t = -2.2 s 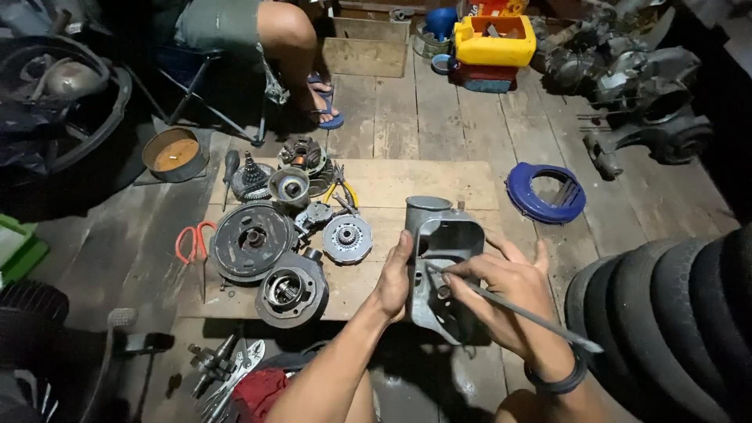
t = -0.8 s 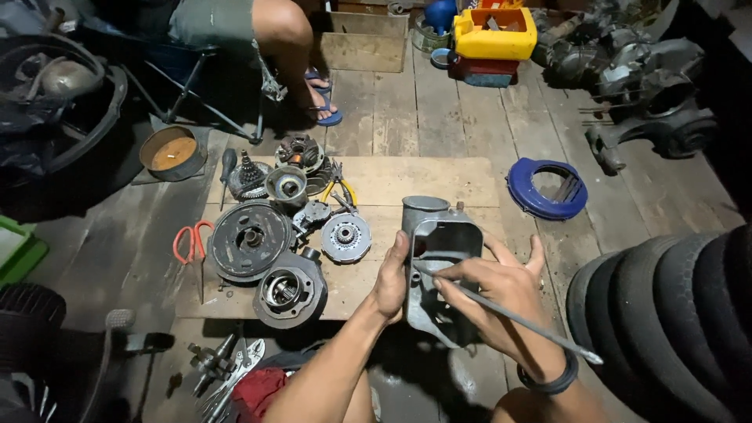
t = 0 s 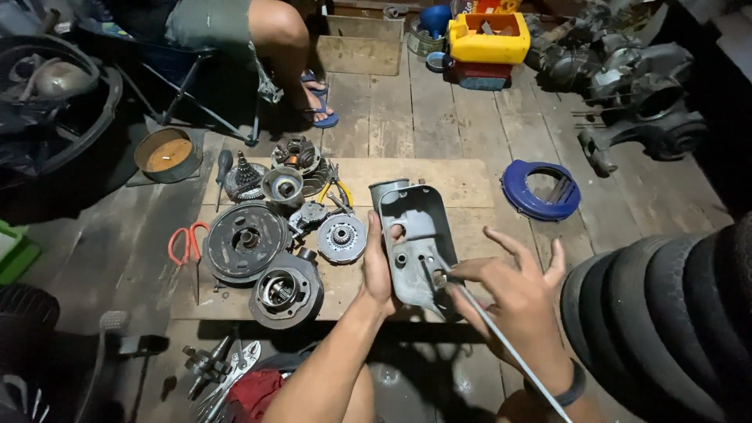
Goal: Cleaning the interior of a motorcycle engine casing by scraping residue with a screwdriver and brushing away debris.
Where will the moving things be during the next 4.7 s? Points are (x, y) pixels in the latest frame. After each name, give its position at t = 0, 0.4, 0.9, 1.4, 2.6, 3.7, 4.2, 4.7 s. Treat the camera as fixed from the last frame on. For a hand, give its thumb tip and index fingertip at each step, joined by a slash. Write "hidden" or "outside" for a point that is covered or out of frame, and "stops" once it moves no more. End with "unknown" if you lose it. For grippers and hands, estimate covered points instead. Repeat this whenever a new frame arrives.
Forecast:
grey metal engine casing: (415, 247) (423, 249) (421, 249) (424, 250) (418, 243) (423, 243) (403, 235) (405, 229)
long metal screwdriver shaft: (503, 341) (479, 329) (484, 326) (481, 331) (478, 337) (497, 321) (501, 306) (498, 306)
left hand: (372, 212)/(407, 230) (379, 217)/(430, 226) (379, 218)/(427, 226) (379, 224)/(421, 215) (376, 227)/(409, 215) (419, 250)/(426, 237) (400, 230)/(397, 226) (404, 217)/(392, 214)
right hand: (450, 288)/(457, 281) (427, 283)/(431, 283) (433, 289)/(435, 285) (432, 284)/(437, 286) (423, 302)/(441, 309) (441, 278)/(451, 286) (451, 256)/(453, 258) (454, 273)/(448, 265)

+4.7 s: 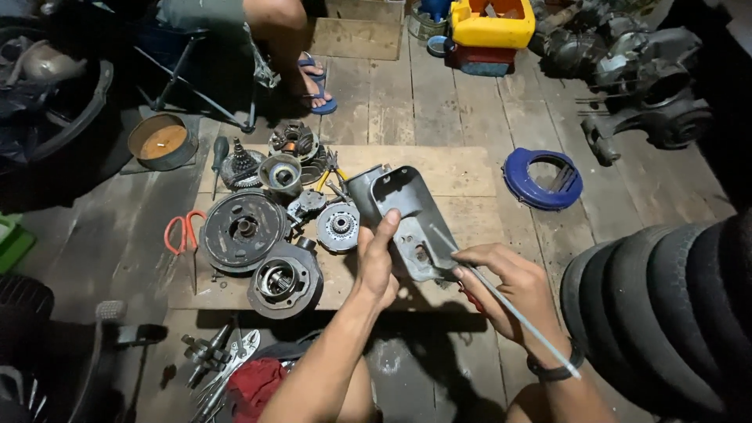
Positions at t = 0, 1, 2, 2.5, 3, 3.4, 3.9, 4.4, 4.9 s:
grey metal engine casing: (408, 221) (423, 234) (407, 226) (408, 226) (411, 230) (414, 230) (416, 228) (413, 229) (414, 235)
long metal screwdriver shaft: (504, 301) (492, 292) (508, 277) (497, 290) (493, 259) (493, 266) (488, 252) (476, 255) (479, 291)
left hand: (407, 208)/(394, 205) (433, 228)/(416, 200) (407, 221)/(394, 201) (387, 199)/(403, 202) (409, 207)/(397, 191) (412, 209)/(392, 189) (415, 207)/(395, 185) (412, 211)/(398, 192) (410, 218)/(402, 196)
right hand: (459, 266)/(453, 258) (446, 262)/(457, 270) (456, 243)/(455, 247) (456, 259)/(450, 244) (445, 248)/(442, 249) (442, 256)/(448, 258) (437, 248)/(443, 249) (435, 251)/(432, 250) (443, 272)/(431, 275)

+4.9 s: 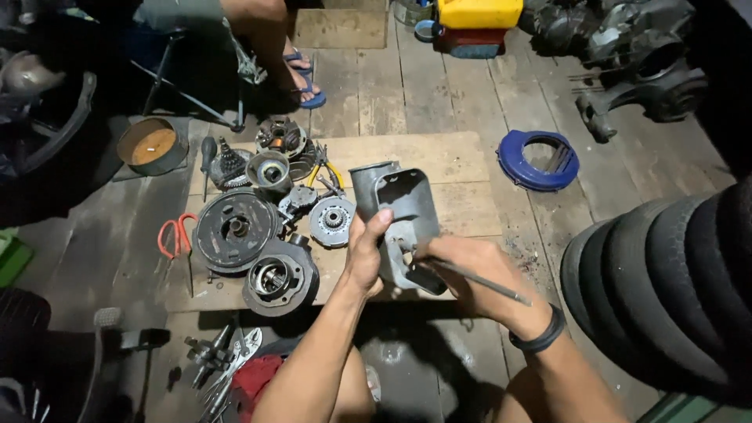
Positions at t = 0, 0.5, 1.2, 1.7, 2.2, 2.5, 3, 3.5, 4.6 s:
grey metal engine casing: (402, 223) (408, 226) (406, 224) (409, 224) (403, 221) (410, 223) (415, 227) (424, 232) (414, 229)
long metal screwdriver shaft: (470, 276) (474, 264) (464, 261) (467, 269) (466, 249) (470, 249) (488, 244) (497, 264) (492, 266)
left hand: (396, 207)/(389, 185) (402, 212)/(397, 190) (404, 211)/(395, 184) (408, 207)/(398, 185) (389, 199)/(384, 184) (392, 212)/(393, 192) (411, 213)/(396, 188) (417, 217)/(414, 196) (419, 213)/(398, 183)
right hand: (433, 259)/(421, 263) (427, 255)/(421, 255) (419, 250)/(432, 256) (426, 258)/(429, 235) (469, 252)/(472, 238) (478, 253)/(476, 245) (481, 239)/(486, 246) (453, 261)/(450, 253) (444, 253)/(439, 251)

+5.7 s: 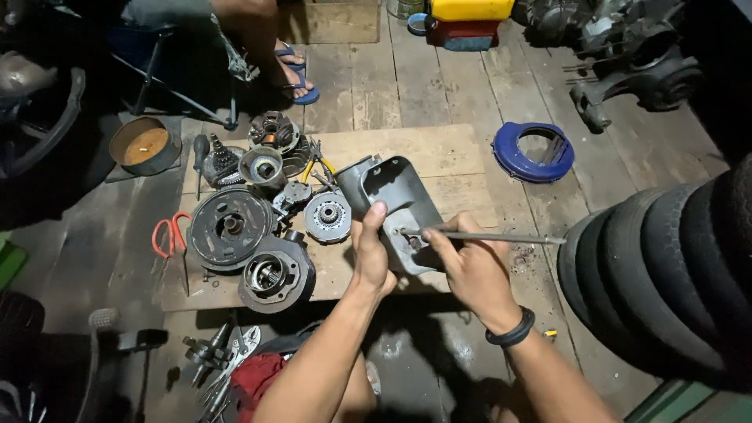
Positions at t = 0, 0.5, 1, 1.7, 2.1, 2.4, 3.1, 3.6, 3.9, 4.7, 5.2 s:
long metal screwdriver shaft: (483, 236) (482, 272) (489, 258) (472, 259) (470, 244) (479, 251) (477, 249) (465, 247) (472, 256) (467, 231) (473, 243)
left hand: (390, 204)/(384, 193) (392, 193)/(380, 178) (395, 195)/(382, 176) (390, 199)/(383, 184) (398, 198)/(389, 188) (382, 209)/(376, 198) (385, 205)/(381, 190) (385, 197)/(376, 180) (385, 202)/(380, 188) (397, 210)/(384, 190) (394, 214)/(384, 199)
right hand: (425, 230)/(434, 232) (425, 248)/(437, 251) (435, 241)/(438, 249) (425, 246)/(434, 252) (428, 240)/(442, 251) (427, 236)/(430, 240) (421, 239)/(419, 239) (421, 236)/(421, 234) (415, 242)/(413, 241) (421, 226)/(438, 243) (415, 233)/(416, 234)

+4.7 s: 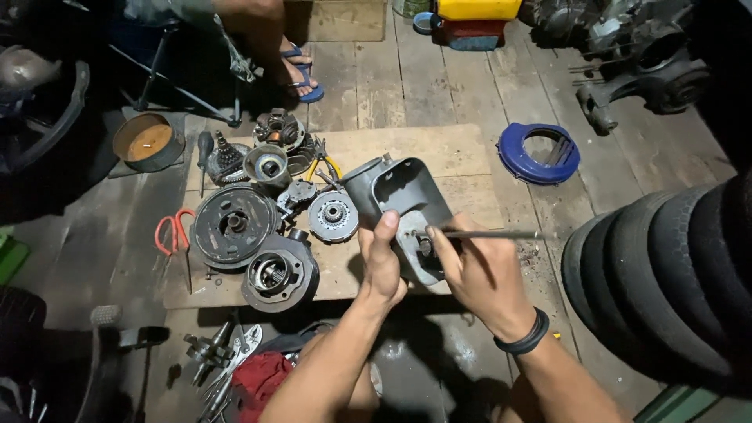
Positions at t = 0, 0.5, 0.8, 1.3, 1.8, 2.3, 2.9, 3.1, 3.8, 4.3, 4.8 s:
grey metal engine casing: (404, 216) (398, 211) (392, 210) (392, 211) (396, 212) (396, 215) (425, 224) (421, 221) (425, 224) stops
long metal screwdriver shaft: (477, 234) (483, 246) (486, 245) (482, 245) (502, 258) (495, 254) (497, 285) (529, 279) (495, 275) (521, 285) (514, 284)
left hand: (405, 211)/(391, 190) (401, 214)/(390, 199) (387, 201)/(379, 184) (390, 205)/(378, 184) (388, 210)/(383, 191) (397, 218)/(387, 195) (412, 232)/(415, 190) (411, 230)/(407, 181) (418, 233)/(416, 186) (418, 223)/(415, 193) (428, 211)/(417, 191)
right hand: (430, 229)/(446, 246) (423, 236)/(425, 236) (431, 233)/(433, 231) (428, 231)/(432, 234) (438, 236)/(437, 238) (436, 237)/(431, 236) (448, 267)/(438, 259) (456, 257)/(448, 247) (449, 264)/(440, 251) (460, 266)/(450, 258) (450, 262)/(438, 259)

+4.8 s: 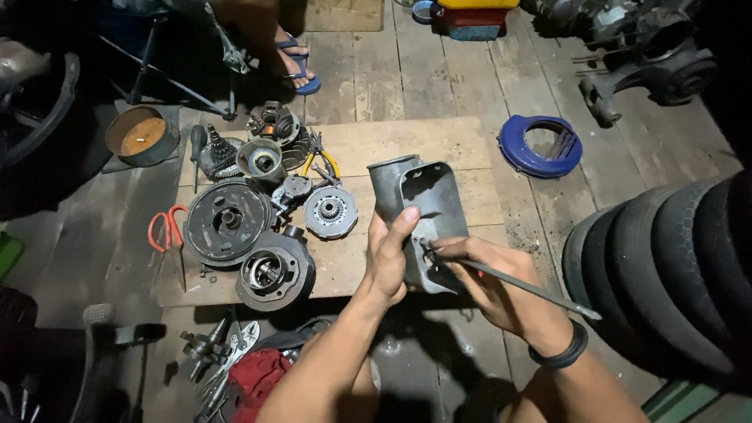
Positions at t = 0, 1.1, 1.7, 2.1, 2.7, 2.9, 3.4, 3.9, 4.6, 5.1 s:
grey metal engine casing: (423, 220) (394, 215) (400, 222) (401, 221) (399, 218) (396, 219) (395, 216) (393, 218) (384, 209) (393, 213)
long metal screwdriver shaft: (512, 281) (520, 297) (495, 304) (511, 292) (531, 296) (523, 298) (526, 299) (520, 297) (528, 302) (510, 304)
left hand: (424, 205)/(413, 185) (373, 220)/(376, 179) (385, 236)/(385, 191) (392, 240)/(368, 183) (382, 233)/(358, 183) (381, 235)/(361, 189) (376, 233)/(347, 189) (381, 237)/(354, 184) (353, 210)/(377, 188) (371, 218)/(377, 188)
right hand: (447, 258)/(434, 255) (469, 276)/(467, 268) (447, 280)/(452, 268) (462, 263)/(460, 268) (477, 264)/(480, 274) (470, 267)/(475, 280) (473, 265)/(472, 272) (473, 263)/(482, 281) (481, 263)/(477, 269) (463, 275)/(467, 274)

